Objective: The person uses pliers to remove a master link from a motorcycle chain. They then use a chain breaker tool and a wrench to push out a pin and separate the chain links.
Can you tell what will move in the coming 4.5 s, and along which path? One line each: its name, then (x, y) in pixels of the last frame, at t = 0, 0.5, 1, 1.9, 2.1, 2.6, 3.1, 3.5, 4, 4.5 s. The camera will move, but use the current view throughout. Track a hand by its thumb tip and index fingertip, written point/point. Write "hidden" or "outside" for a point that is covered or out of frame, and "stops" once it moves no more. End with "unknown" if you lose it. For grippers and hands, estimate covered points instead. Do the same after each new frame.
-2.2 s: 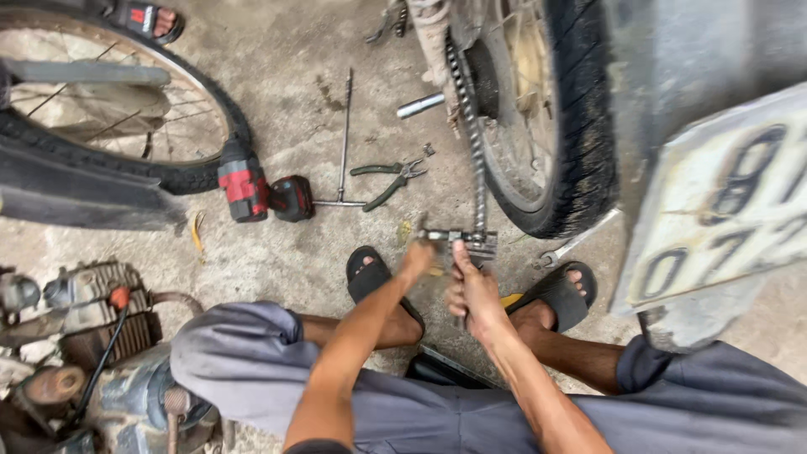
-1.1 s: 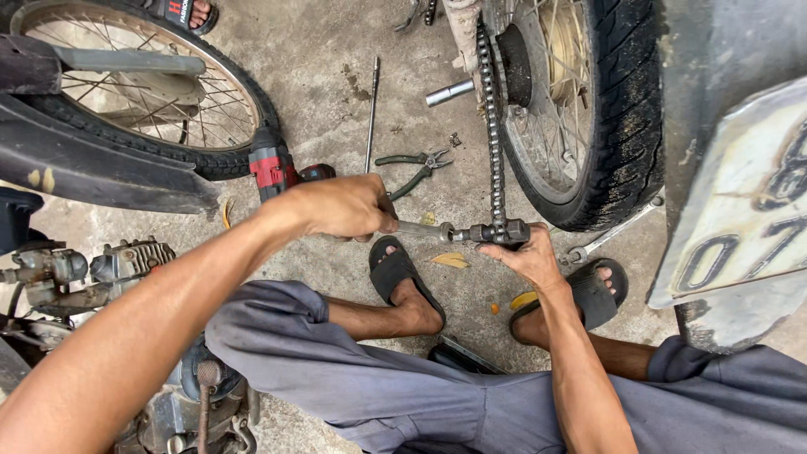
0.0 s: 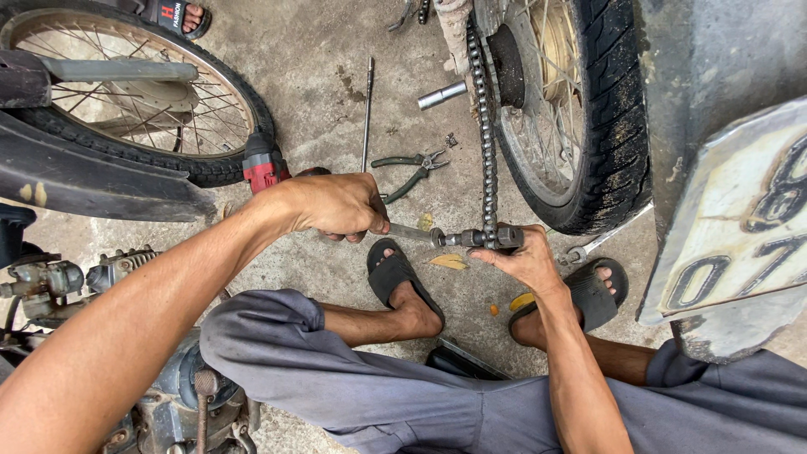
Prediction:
silver combination wrench: (395, 230) (394, 226) (394, 239) (432, 244) (393, 276) (395, 262) (396, 264) (395, 268) (390, 285) (427, 289)
metal chain breaker tool: (492, 238) (490, 239) (492, 239) (488, 222) (492, 221) (491, 229) (488, 228) (488, 229) (475, 245) (467, 243)
left hand: (384, 227)/(370, 241) (385, 219)/(372, 233) (381, 235)/(374, 239) (441, 240)/(436, 230) (414, 270)/(414, 266) (423, 247)/(429, 230) (416, 252)/(428, 233) (420, 251)/(427, 231) (425, 255)/(434, 243) (438, 248)/(442, 230)
right hand: (472, 252)/(485, 247) (470, 251)/(489, 252) (472, 247)/(484, 249) (479, 217)/(477, 243) (478, 221)/(477, 234) (465, 234)/(474, 234) (463, 232)/(473, 235) (461, 232)/(470, 234) (461, 264)/(469, 264) (465, 251)/(466, 286)

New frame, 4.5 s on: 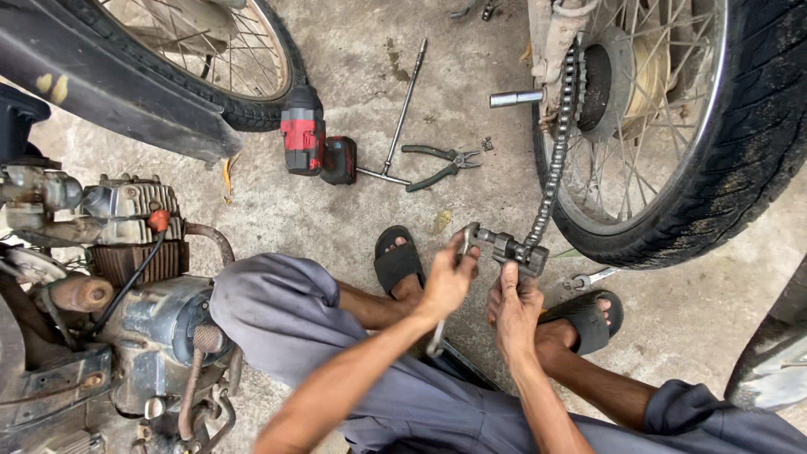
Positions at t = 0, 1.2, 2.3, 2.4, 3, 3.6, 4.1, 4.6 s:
silver combination wrench: (453, 288) (430, 278) (427, 288) (426, 285) (455, 283) (435, 296) (438, 290) (486, 258)
metal chain breaker tool: (512, 251) (526, 251) (535, 252) (534, 252) (513, 250) (543, 252) (525, 251) (541, 244)
motorcycle drive chain: (559, 149) (557, 146) (562, 148) (560, 148) (564, 152) (569, 152) (563, 149) (580, 146)
left hand: (475, 249)/(480, 232) (477, 251)/(481, 252) (472, 259)/(477, 256) (474, 257)/(479, 253) (475, 256)/(473, 241) (479, 256)/(484, 254) (482, 247)/(484, 238) (492, 248)/(483, 224)
right hand: (509, 259)/(502, 294) (527, 269)/(526, 285) (535, 264)/(530, 298) (532, 268)/(530, 297) (508, 264)/(506, 296) (546, 258)/(536, 293) (520, 266)/(517, 295) (548, 247)/(524, 281)

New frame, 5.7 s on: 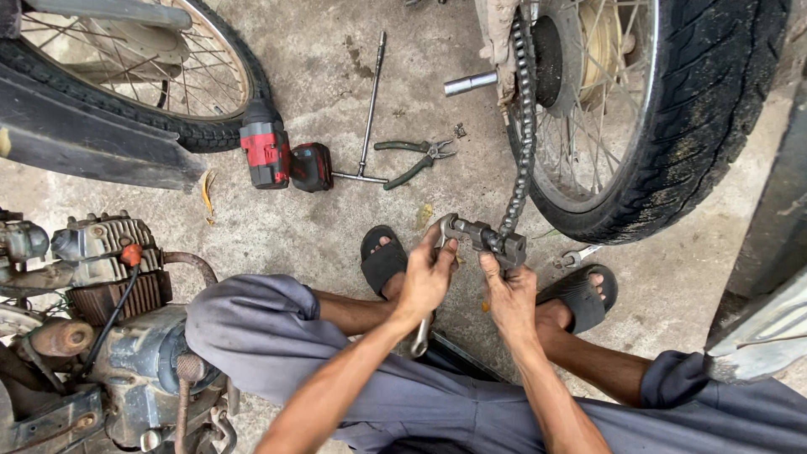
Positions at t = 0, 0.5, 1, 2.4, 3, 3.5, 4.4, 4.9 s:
silver combination wrench: (431, 288) (443, 248) (410, 285) (420, 291) (424, 286) (445, 248) (396, 274) (411, 290)
metal chain breaker tool: (494, 242) (501, 233) (504, 238) (514, 238) (507, 235) (485, 239) (508, 238) (492, 242)
motorcycle drive chain: (528, 129) (510, 126) (522, 130) (530, 132) (532, 127) (527, 132) (521, 126) (521, 128)
left hand: (451, 247)/(451, 230) (451, 237)/(446, 213) (452, 244)/(458, 241) (460, 243)/(464, 232) (459, 239)/(461, 227) (462, 230)/(446, 211) (451, 245)/(455, 248) (447, 242)/(454, 236)
right hand: (480, 256)/(479, 280) (511, 230)/(490, 276) (495, 253)/(501, 285) (511, 243)/(508, 284) (498, 244)/(497, 289) (488, 240)/(451, 261) (502, 255)/(514, 272) (482, 259)/(484, 255)

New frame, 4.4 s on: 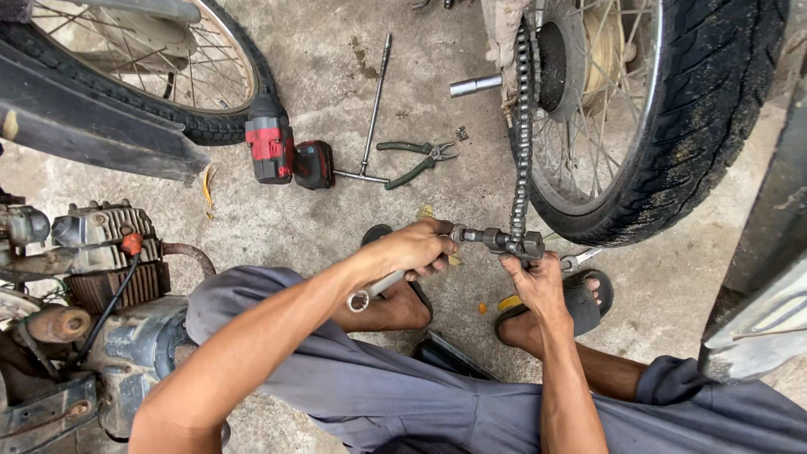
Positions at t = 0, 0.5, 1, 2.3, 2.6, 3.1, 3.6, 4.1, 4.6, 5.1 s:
silver combination wrench: (398, 274) (412, 290) (461, 241) (443, 287) (427, 189) (427, 275) (413, 263) (451, 292) (455, 295) (442, 255)
metal chain breaker tool: (509, 242) (493, 246) (509, 237) (503, 243) (510, 248) (480, 243) (507, 237) (502, 244) (495, 246) (471, 225)
motorcycle drive chain: (525, 132) (524, 134) (521, 132) (517, 132) (514, 140) (509, 138) (523, 141) (523, 140) (519, 141) (511, 133)
left hand: (453, 247)/(457, 249) (449, 243)/(456, 238) (461, 235)/(466, 212) (452, 335)/(442, 291) (409, 150)/(415, 152) (444, 259)/(449, 239) (428, 256)/(421, 255) (441, 334)/(437, 327) (458, 330)/(465, 300) (447, 213)/(458, 229)
right hand: (503, 258)/(515, 275) (484, 262)/(485, 258) (524, 244)/(473, 250) (498, 256)/(504, 274) (511, 253)/(506, 290) (481, 250)/(476, 289) (504, 242)/(507, 281) (502, 252)/(467, 252) (495, 253)/(464, 262) (466, 230)/(448, 257)

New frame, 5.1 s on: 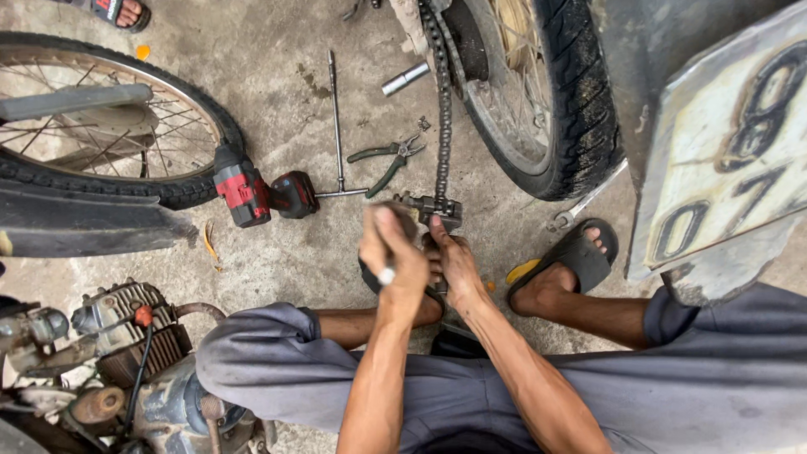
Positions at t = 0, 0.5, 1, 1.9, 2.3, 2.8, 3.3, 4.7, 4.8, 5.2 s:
silver combination wrench: (392, 250) (391, 273) (406, 272) (416, 216) (416, 209) (413, 223) (401, 226) (444, 265) (445, 268) (446, 277)
metal chain breaker tool: (435, 211) (453, 206) (445, 209) (460, 213) (456, 214) (456, 218) (467, 219) (472, 209) (470, 210) (485, 213)
left hand: (383, 210)/(404, 221) (382, 293)/(399, 258) (402, 223)/(406, 223) (418, 215)/(419, 211) (414, 219)/(419, 199) (419, 227)/(418, 213) (419, 234)/(406, 238) (442, 236)/(451, 230) (440, 237)/(451, 235) (444, 231)/(438, 211)
right hand: (431, 217)/(422, 247) (450, 210)/(443, 229) (456, 217)/(443, 234) (460, 222)/(447, 235) (458, 221)/(454, 240) (457, 224)/(454, 242) (467, 224)/(467, 250) (463, 222)/(463, 233) (462, 220)/(472, 236) (452, 214)/(472, 224)

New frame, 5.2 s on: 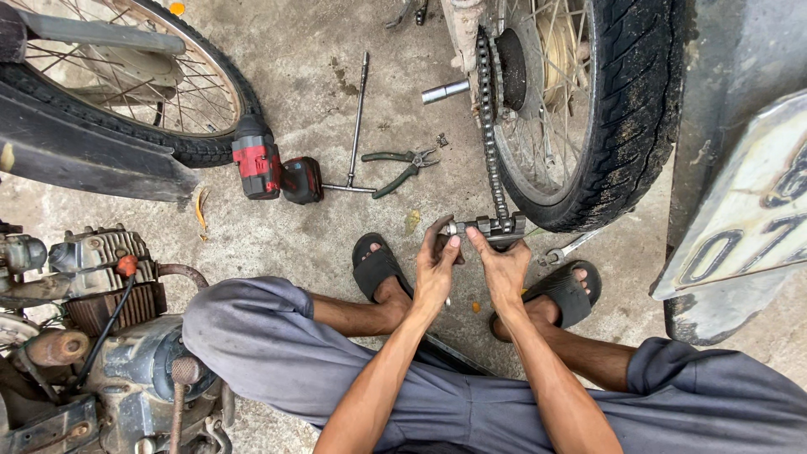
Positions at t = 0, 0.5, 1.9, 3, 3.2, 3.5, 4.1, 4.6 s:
silver combination wrench: (446, 282) (444, 299) (419, 244) stops
left hand: (454, 238)/(451, 219) (434, 236)/(439, 224) (443, 233)/(446, 254) (435, 237)/(431, 246) (443, 245)/(435, 238) (439, 246)/(441, 245) (444, 243)/(438, 243) (442, 236)/(435, 229)
right hand: (464, 224)/(480, 238) (471, 232)/(484, 240) (466, 239)/(476, 240) (469, 233)/(479, 256) (469, 233)/(478, 255) (465, 228)/(477, 249) (459, 226)/(472, 237) (464, 235)/(476, 241)

